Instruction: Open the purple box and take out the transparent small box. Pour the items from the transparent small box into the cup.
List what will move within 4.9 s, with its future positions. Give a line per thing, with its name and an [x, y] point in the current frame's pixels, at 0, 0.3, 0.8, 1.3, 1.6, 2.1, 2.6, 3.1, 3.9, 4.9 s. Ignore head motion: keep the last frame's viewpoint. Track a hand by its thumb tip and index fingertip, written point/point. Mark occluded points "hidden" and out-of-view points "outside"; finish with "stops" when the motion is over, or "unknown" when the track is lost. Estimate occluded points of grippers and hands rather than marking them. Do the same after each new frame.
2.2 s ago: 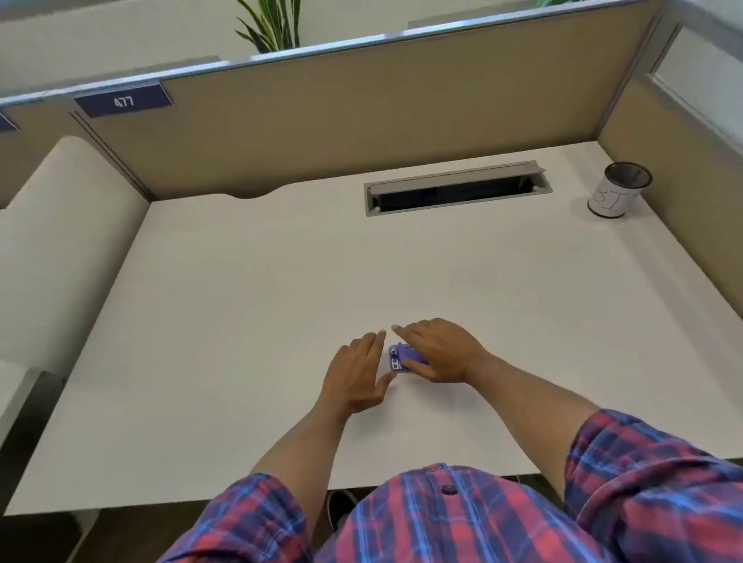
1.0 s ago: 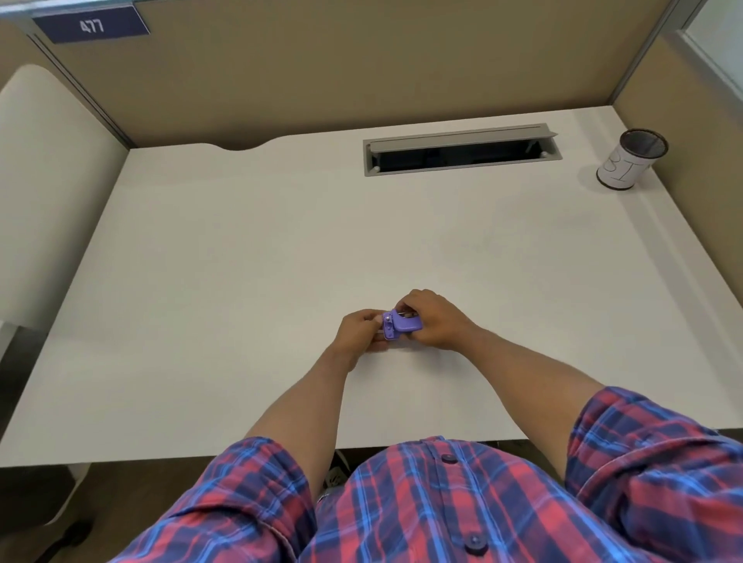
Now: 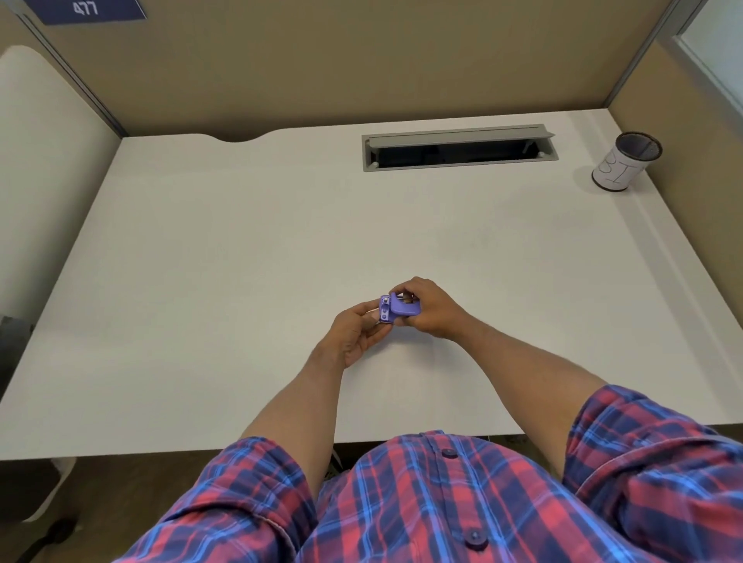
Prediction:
purple hole punch box: [399, 306] [399, 306] [397, 306] [398, 301] [397, 300] [395, 294] [427, 285] [451, 314] [452, 326] [460, 330]
small transparent tray: hidden hidden hidden hidden hidden [389, 314] [392, 309] [391, 311] [393, 306] [455, 259]
white paper bits: hidden hidden hidden hidden hidden hidden [393, 310] [393, 312] [394, 308] [453, 261]
left hand: [376, 323]/[387, 307] [374, 329]/[386, 307] [392, 332]/[391, 294] [393, 329]/[387, 296] [402, 328]/[396, 294] [404, 328]/[394, 291] [397, 334]/[388, 300] [394, 336]/[386, 303] [397, 329]/[389, 298] [458, 279]/[451, 244]
right hand: [397, 324]/[394, 297] [396, 323]/[393, 297] [395, 323]/[390, 298] [400, 316]/[393, 293] [398, 317]/[392, 293] [390, 307]/[389, 285] [416, 281]/[435, 268] [452, 316]/[468, 302] [449, 317]/[466, 306] [479, 263]/[474, 261]

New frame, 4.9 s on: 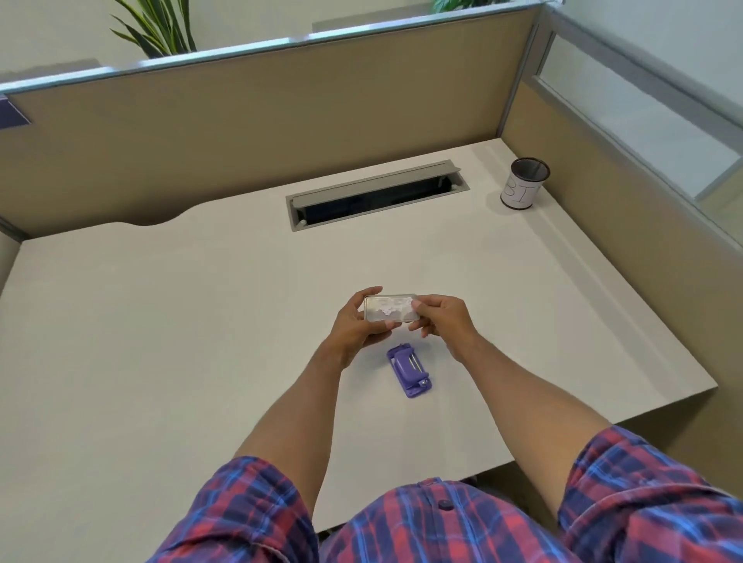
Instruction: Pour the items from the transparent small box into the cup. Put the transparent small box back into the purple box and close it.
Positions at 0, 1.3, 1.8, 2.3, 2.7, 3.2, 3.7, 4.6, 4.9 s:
small transparent tray: [391, 308] [547, 163] [540, 160] [538, 162] [538, 163] [547, 154] [502, 214] [378, 329] [358, 344]
white paper bits: [390, 310] [550, 163] hidden hidden hidden hidden hidden hidden hidden
left hand: [397, 328]/[385, 293] [525, 200]/[519, 165] [518, 207]/[513, 166] [518, 208]/[512, 168] [520, 209]/[516, 168] [533, 197]/[524, 160] [497, 231]/[482, 198] [380, 349]/[367, 320] [358, 370]/[346, 337]
right hand: [414, 306]/[410, 305] [560, 175]/[564, 171] [558, 150]/[551, 162] [555, 156]/[550, 163] [555, 156]/[550, 164] [564, 153]/[565, 153] [523, 217]/[524, 222] [399, 334]/[406, 337] [384, 340]/[400, 337]

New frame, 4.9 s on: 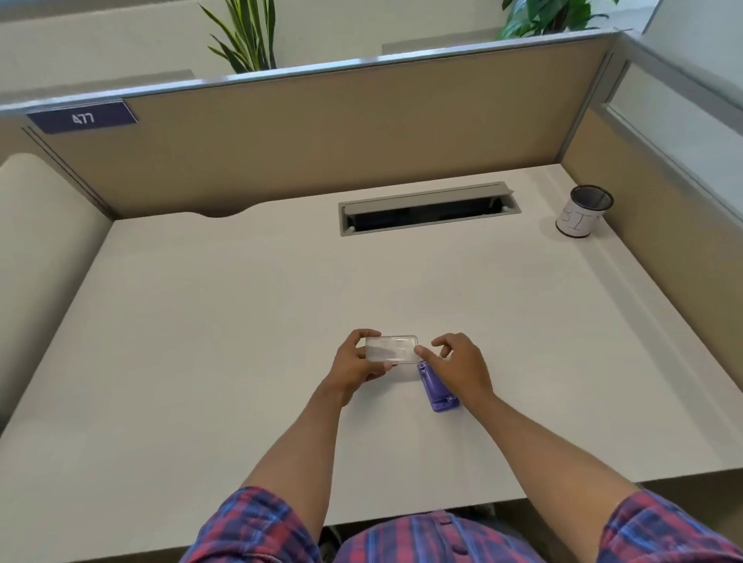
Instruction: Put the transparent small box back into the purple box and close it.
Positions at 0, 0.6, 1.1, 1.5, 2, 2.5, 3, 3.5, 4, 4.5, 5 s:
purple hole punch box: [438, 387] [428, 371] [385, 359] [377, 364] [380, 361] [385, 361] [383, 360] [380, 354] stops
small transparent tray: [391, 349] [374, 371] [365, 370] hidden hidden hidden hidden hidden hidden hidden hidden
left hand: [388, 375]/[380, 342] [372, 396]/[362, 364] [377, 392]/[371, 359] [375, 391]/[374, 354] [374, 387]/[376, 348] [369, 372]/[377, 349] [363, 367]/[373, 359] [358, 363]/[367, 358] [358, 356]/[369, 353] [359, 363]/[370, 354] [358, 363]/[367, 356]
right hand: [418, 350]/[434, 349] [419, 386]/[439, 365] [382, 377]/[387, 351] [377, 380]/[376, 357] [383, 376]/[378, 351] [386, 376]/[377, 348] [410, 363]/[401, 353] [404, 356]/[400, 352] [406, 354]/[402, 355] [407, 353]/[403, 355] [400, 364]/[397, 358]

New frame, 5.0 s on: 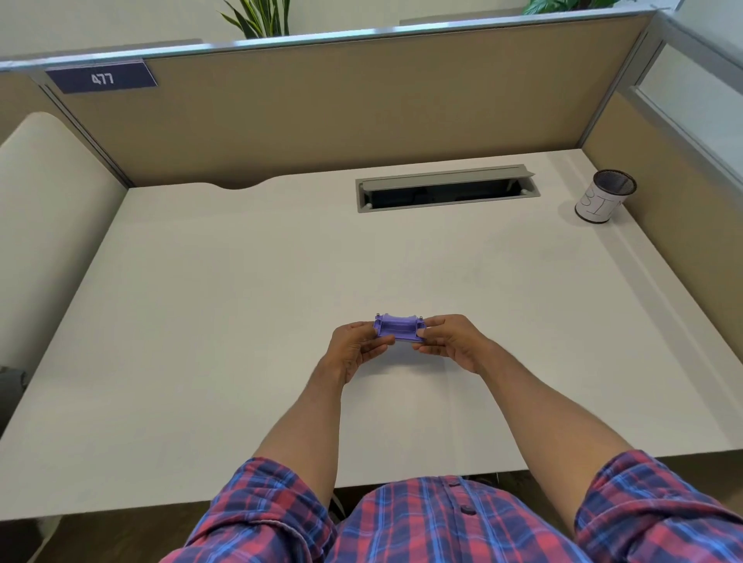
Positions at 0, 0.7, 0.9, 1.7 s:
purple hole punch box: [399, 327] [402, 348] [402, 352] [406, 366]
left hand: [377, 334]/[386, 328] [380, 359]/[378, 360] [381, 364]/[377, 362] [379, 380]/[380, 374]
right hand: [419, 337]/[415, 332] [430, 358]/[423, 348] [430, 360]/[431, 362] [434, 371]/[437, 362]

